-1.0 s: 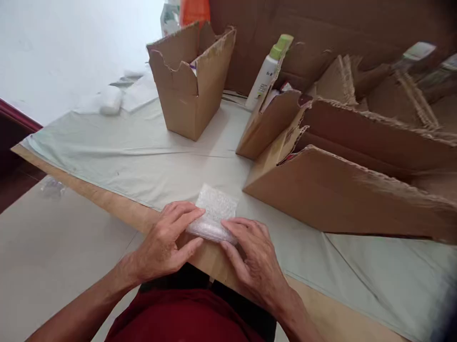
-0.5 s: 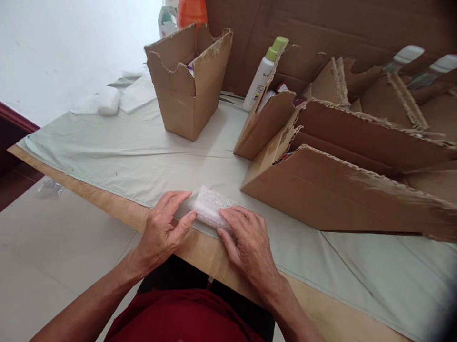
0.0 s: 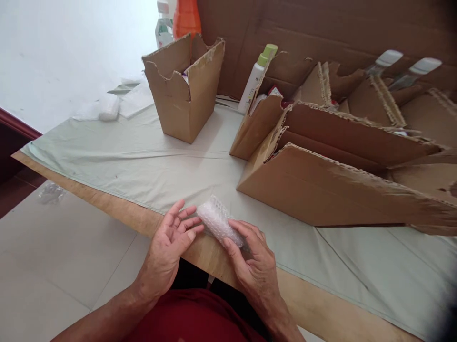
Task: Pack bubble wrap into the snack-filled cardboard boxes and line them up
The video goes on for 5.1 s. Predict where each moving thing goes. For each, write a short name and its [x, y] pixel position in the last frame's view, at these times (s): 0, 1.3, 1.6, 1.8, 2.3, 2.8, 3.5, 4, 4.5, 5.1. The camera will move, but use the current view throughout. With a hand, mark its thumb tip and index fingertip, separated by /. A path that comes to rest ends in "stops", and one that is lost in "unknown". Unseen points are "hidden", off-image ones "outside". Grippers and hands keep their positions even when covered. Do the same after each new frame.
small bubble wrap roll: [218, 221] [327, 292] [344, 220] [353, 186] [286, 128] [236, 84] stops
cardboard box of red snack bags: [336, 176] [358, 189] [344, 190] [337, 187] [342, 186] [360, 183] [338, 257] [196, 166] [185, 152] [216, 115]
left hand: [195, 225]/[185, 201] [306, 187]/[345, 181] [284, 203]/[313, 207] [282, 204]/[312, 205] [283, 202]/[312, 205] [285, 195]/[264, 144] [251, 259]/[237, 219] [185, 223]/[154, 190] [189, 221]/[160, 188] [219, 175]/[213, 137]
right hand: [230, 236]/[228, 224] [409, 330]/[414, 314] unknown

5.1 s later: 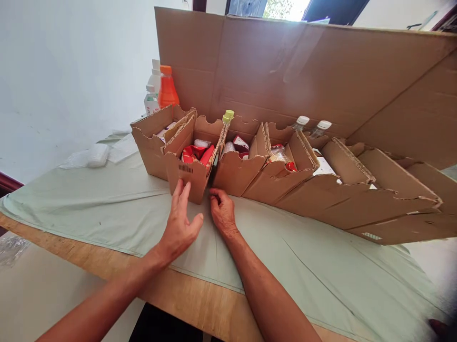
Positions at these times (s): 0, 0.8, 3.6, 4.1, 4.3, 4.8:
cardboard box of red snack bags: [193, 161] [201, 150] stops
cardboard box of white and purple packs: [157, 141] [164, 144] [268, 204] stops
long bubble wrap sheet: [94, 156] [94, 156] [96, 152] [96, 153] [106, 166] [222, 320]
left hand: [199, 213]/[191, 181] [147, 142]/[149, 152] [105, 154]/[96, 152] [77, 156]/[81, 157] [93, 163]/[90, 163] [233, 270]/[222, 262]

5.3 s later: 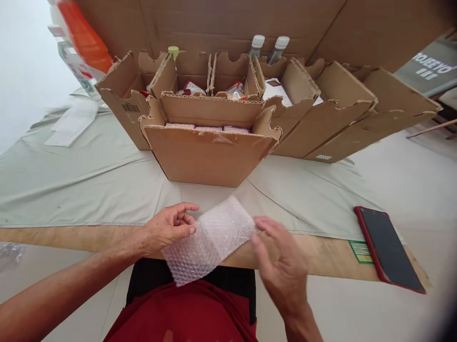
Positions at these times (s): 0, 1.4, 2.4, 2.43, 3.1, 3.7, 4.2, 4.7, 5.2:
long bubble wrap sheet: [211, 237] [214, 215] [214, 216] [215, 216] [188, 219] [192, 214] [195, 212] [187, 217] [194, 219]
left hand: [197, 231]/[199, 212] [180, 216]/[192, 213] [214, 248]/[224, 237] [220, 250]/[229, 240] [189, 217]/[187, 197] [172, 202]/[177, 190] [183, 209]/[189, 206] [157, 213]/[155, 211] [171, 219]/[161, 195]
right hand: [247, 235]/[248, 220] [233, 216]/[225, 205] [271, 219]/[275, 220] [272, 219]/[274, 221] [205, 238]/[204, 211] [211, 213]/[207, 206] [212, 211]/[209, 204] [210, 208]/[220, 214] [221, 218]/[228, 222]

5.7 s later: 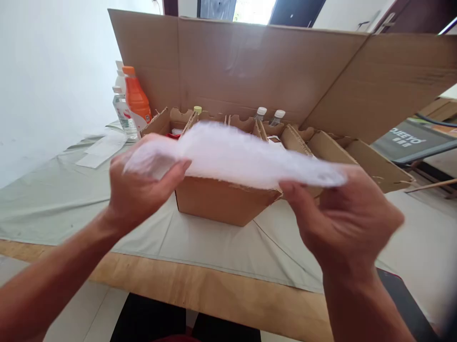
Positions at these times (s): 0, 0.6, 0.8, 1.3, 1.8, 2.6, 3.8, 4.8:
cardboard box of white and purple packs: [221, 195] [221, 195] [221, 195] [221, 195] [225, 187] [253, 204] [157, 203] [132, 143]
long bubble wrap sheet: [232, 160] [227, 175] [221, 174] [223, 176] [131, 127] stops
left hand: [185, 163]/[181, 161] [193, 173]/[188, 167] [198, 160]/[196, 155] [204, 149]/[202, 148] [186, 191]/[178, 167] [199, 217]/[176, 173] [135, 247]/[95, 208] [142, 167]/[107, 149]
right hand: [284, 182]/[289, 178] [264, 181]/[268, 184] [260, 183]/[268, 185] [257, 144]/[259, 152] [255, 201]/[264, 181] [288, 222]/[290, 204] [198, 213]/[198, 192] [186, 220]/[187, 201]

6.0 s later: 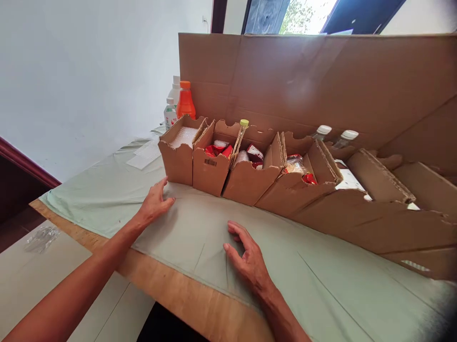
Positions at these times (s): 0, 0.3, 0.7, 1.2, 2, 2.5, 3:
left hand: [171, 196]/[165, 175] [162, 227]/[160, 211] [158, 227]/[155, 214] [154, 224]/[156, 216] [159, 216]/[155, 206] stops
right hand: [227, 243]/[225, 224] [221, 240]/[220, 226] [246, 280]/[240, 265] [257, 303]/[248, 283] [250, 295]/[249, 275] stops

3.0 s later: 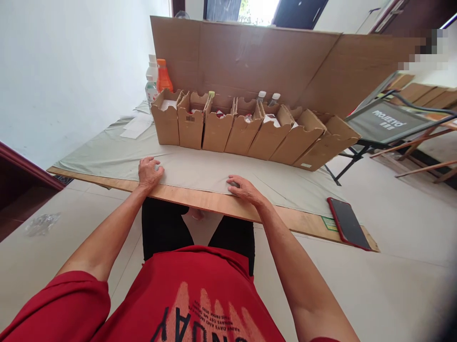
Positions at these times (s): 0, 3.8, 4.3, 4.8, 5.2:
cardboard box of assorted snack bags: [328, 144] hidden hidden [264, 153] [263, 151]

